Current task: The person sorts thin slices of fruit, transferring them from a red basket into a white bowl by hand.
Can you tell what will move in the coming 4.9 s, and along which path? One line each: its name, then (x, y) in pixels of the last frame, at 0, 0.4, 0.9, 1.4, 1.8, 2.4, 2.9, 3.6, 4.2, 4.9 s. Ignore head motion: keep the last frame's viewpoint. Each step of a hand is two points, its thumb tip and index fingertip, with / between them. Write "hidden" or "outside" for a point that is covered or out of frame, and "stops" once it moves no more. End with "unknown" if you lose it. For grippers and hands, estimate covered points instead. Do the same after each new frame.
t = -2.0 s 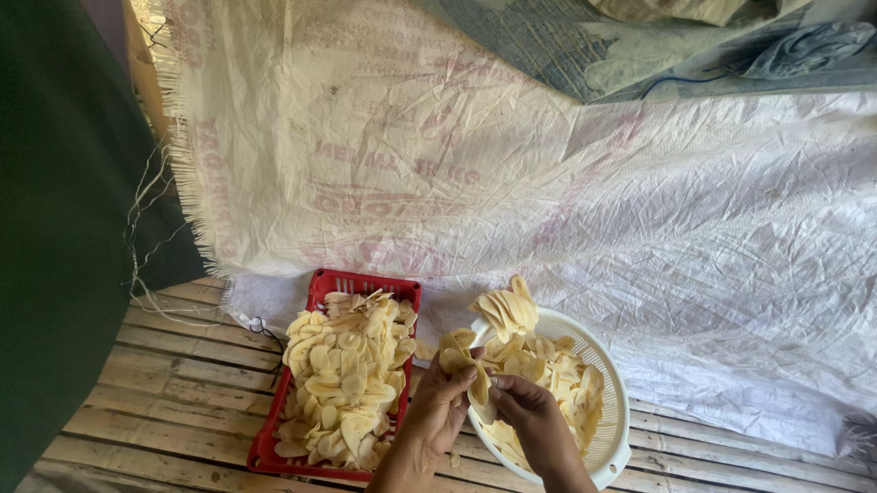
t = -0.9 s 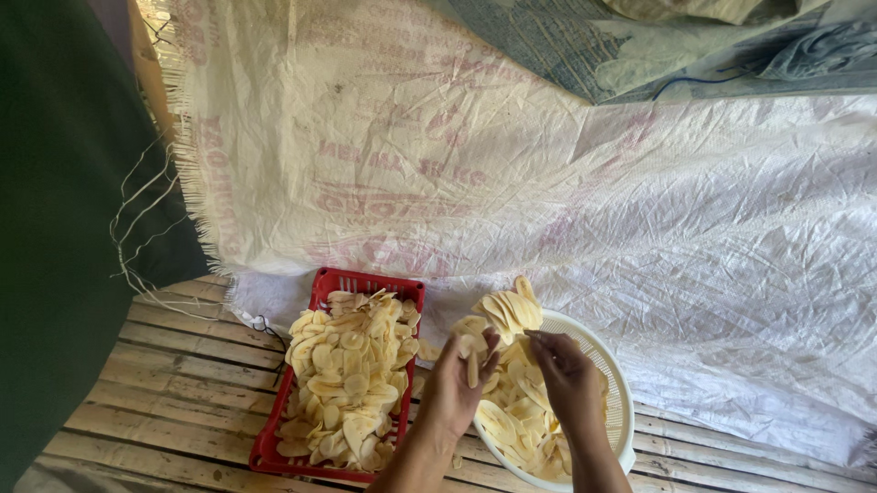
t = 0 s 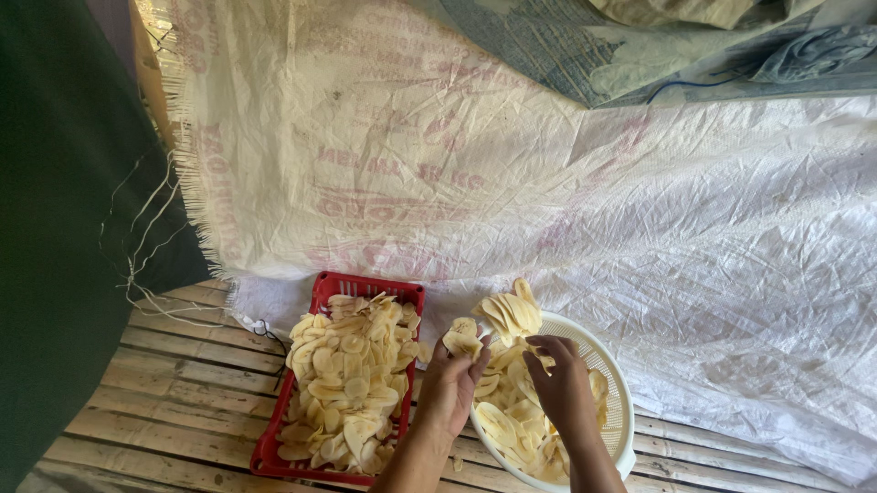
bunch of pale yellow fruit slices: (463, 340) (470, 344) (484, 370) (482, 369) (465, 359) (455, 362) (475, 364) (484, 366) (485, 369) (478, 355)
left hand: (470, 355)/(463, 326) (485, 357)/(477, 330) (495, 390)/(495, 354) (478, 387)/(479, 346) (476, 382)/(464, 330) (437, 347)/(450, 332) (461, 342)/(478, 339) (470, 348)/(490, 346) (469, 352)/(483, 342) (478, 364)/(480, 336)
right hand: (524, 355)/(527, 339) (492, 365)/(495, 345) (492, 380)/(497, 365) (498, 399)/(500, 380) (516, 394)/(512, 382) (507, 353)/(503, 338) (482, 366)/(484, 352) (492, 355)/(490, 334) (502, 362)/(501, 352) (482, 372)/(482, 346)

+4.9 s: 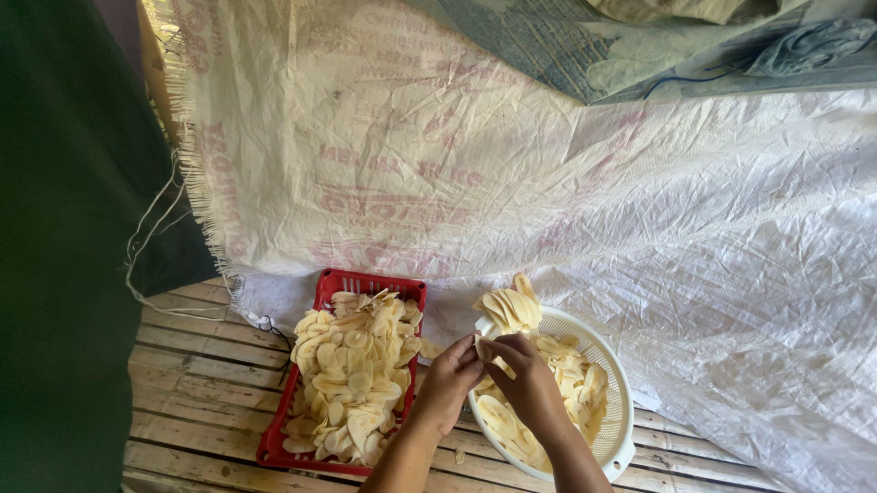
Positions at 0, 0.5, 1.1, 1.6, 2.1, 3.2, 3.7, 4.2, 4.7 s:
left hand: (481, 360)/(483, 332) (475, 363)/(485, 341) (476, 359)/(468, 328) (481, 362)/(470, 333) (352, 310)/(354, 298) (471, 373)/(477, 354) (472, 378)/(478, 351) (471, 393)/(480, 360) (468, 392)/(478, 358)
right hand: (485, 367)/(485, 342) (518, 347)/(517, 334) (498, 352)/(493, 341) (500, 364)/(496, 351) (503, 357)/(504, 342) (492, 361)/(484, 350) (486, 371)/(485, 353) (480, 383)/(487, 367) (501, 372)/(503, 368)

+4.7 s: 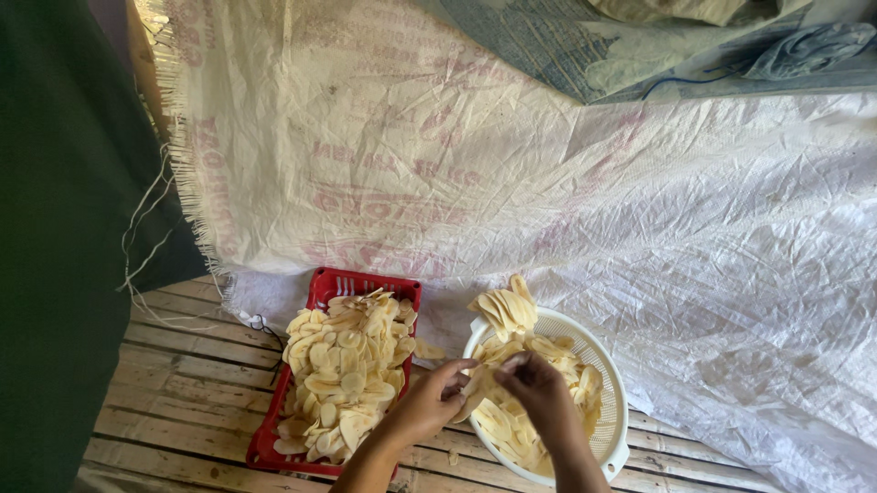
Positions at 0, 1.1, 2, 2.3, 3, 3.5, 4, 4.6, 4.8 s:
small stack of pale yellow fruit slices: hidden hidden (430, 354) (427, 362) (447, 371) (498, 341) (494, 357) hidden hidden
left hand: (465, 396)/(475, 361) (377, 309)/(356, 299) (417, 358)/(422, 360) (416, 355)/(418, 345) (469, 371)/(467, 367) (487, 345)/(487, 344) (495, 359)/(500, 355) (499, 370)/(493, 329) (477, 367)/(474, 333)
right hand: (498, 375)/(501, 371) (512, 362)/(510, 349) (442, 348)/(443, 342) (491, 344)/(485, 344) (534, 334)/(528, 335) (525, 343)/(522, 345) (508, 351)/(508, 340) (516, 362)/(514, 345) (515, 362)/(513, 347)

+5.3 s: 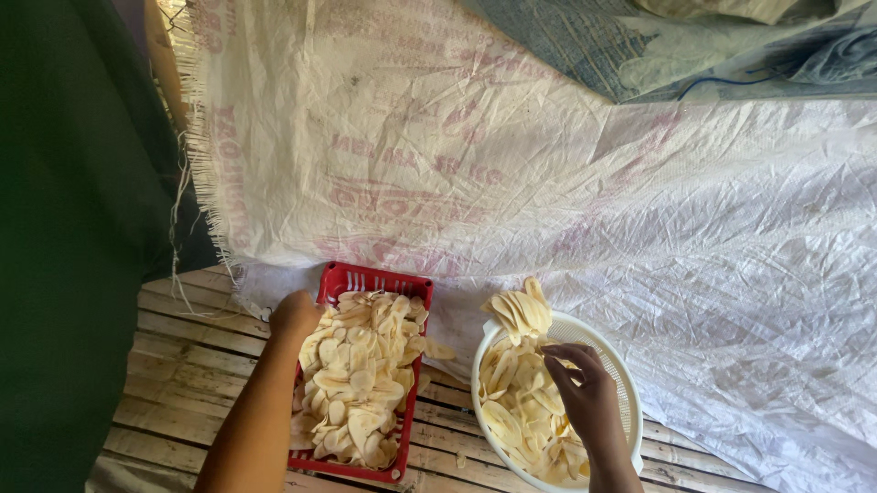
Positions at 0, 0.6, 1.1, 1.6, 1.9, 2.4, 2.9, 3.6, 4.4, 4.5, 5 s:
bunch of pale yellow fruit slices: hidden (333, 300) (392, 327) (454, 395) (460, 396) (466, 395) (472, 392) (459, 386) (464, 390) (464, 389) (490, 395)
left hand: (322, 306)/(307, 301) (336, 299)/(325, 292) (384, 313)/(392, 315) (460, 390)/(457, 368) (458, 391)/(456, 369) (459, 386)/(459, 368) (458, 380)/(463, 372) (445, 380)/(451, 363) (462, 398)/(458, 366) (462, 392)/(462, 363) (480, 386)/(487, 371)
right hand: (547, 363)/(544, 351) (528, 373)/(524, 361) (476, 372)/(473, 357) (470, 403)/(472, 379) (471, 407)/(476, 388) (498, 393)/(496, 383) (532, 390)/(529, 368) (553, 383)/(546, 374) (542, 376)/(542, 367) (561, 376)/(564, 360) (520, 387)/(518, 382)

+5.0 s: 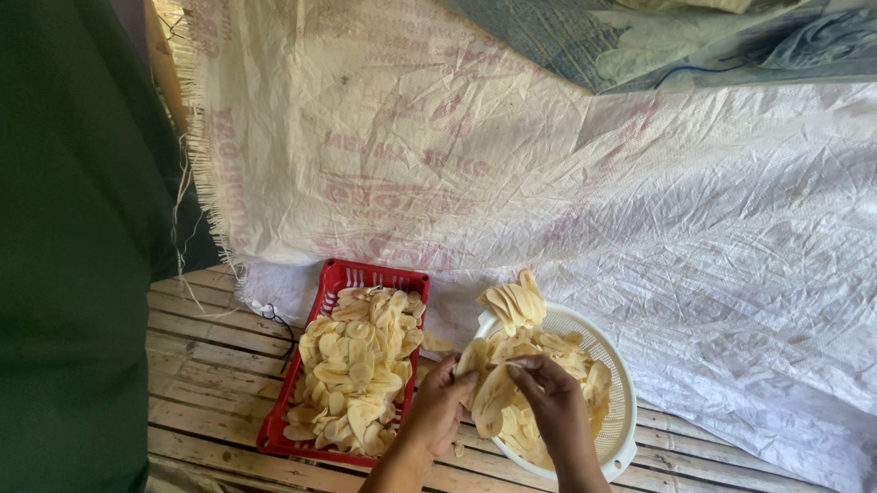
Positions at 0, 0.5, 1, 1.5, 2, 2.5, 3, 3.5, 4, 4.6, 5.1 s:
bunch of pale yellow fruit slices: (484, 381) (468, 368) (499, 380) (474, 358) (491, 366) (482, 350) (511, 346) (572, 325) hidden hidden hidden
left hand: (474, 373)/(481, 359) (453, 354)/(461, 341) (497, 385)/(503, 370) (474, 356)/(473, 335) (479, 350)/(480, 329) (473, 343)/(470, 330) (473, 346)/(477, 326) (471, 349)/(476, 338) (323, 324)/(329, 316) (329, 322)/(328, 311) (326, 324)/(321, 302)
right hand: (513, 372)/(511, 367) (572, 349)/(575, 334) (508, 347)/(505, 342) (566, 324)/(571, 312) (505, 366)/(506, 354) (573, 330)/(575, 316) (531, 353)/(529, 338) (588, 332)/(583, 316) (585, 338)/(585, 324) (560, 351)/(559, 337) (543, 357)/(539, 345)

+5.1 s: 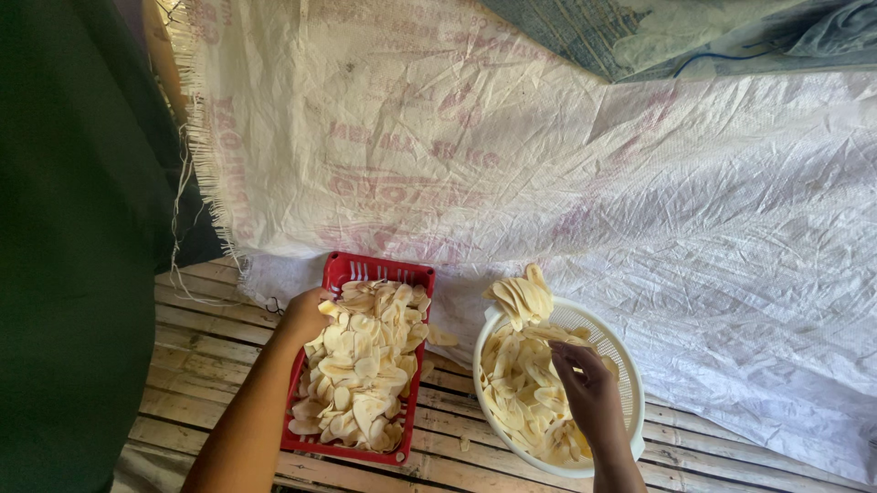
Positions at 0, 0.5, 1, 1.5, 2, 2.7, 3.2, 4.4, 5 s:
large bunch of pale yellow fruit slices: (334, 315) (342, 319) (351, 319) (350, 315) (351, 307) (357, 301) (429, 361) (413, 335) (427, 331)
long pale yellow fruit slices: hidden hidden hidden hidden hidden hidden (444, 391) (608, 344) (538, 291)
left hand: (335, 320)/(331, 298) (343, 318)/(336, 316) (347, 336)/(341, 319) (348, 335)/(344, 323) (346, 326)/(343, 313) (343, 289)/(349, 271) (404, 347)/(417, 336) (387, 334)/(402, 315) (403, 330)/(417, 315)
right hand: (555, 359)/(551, 346) (541, 365)/(537, 351) (536, 367)/(532, 354) (531, 368)/(526, 357) (527, 370)/(523, 359) (497, 375)/(491, 362) (475, 358)/(470, 338) (624, 340)/(621, 325) (549, 286)/(549, 269)

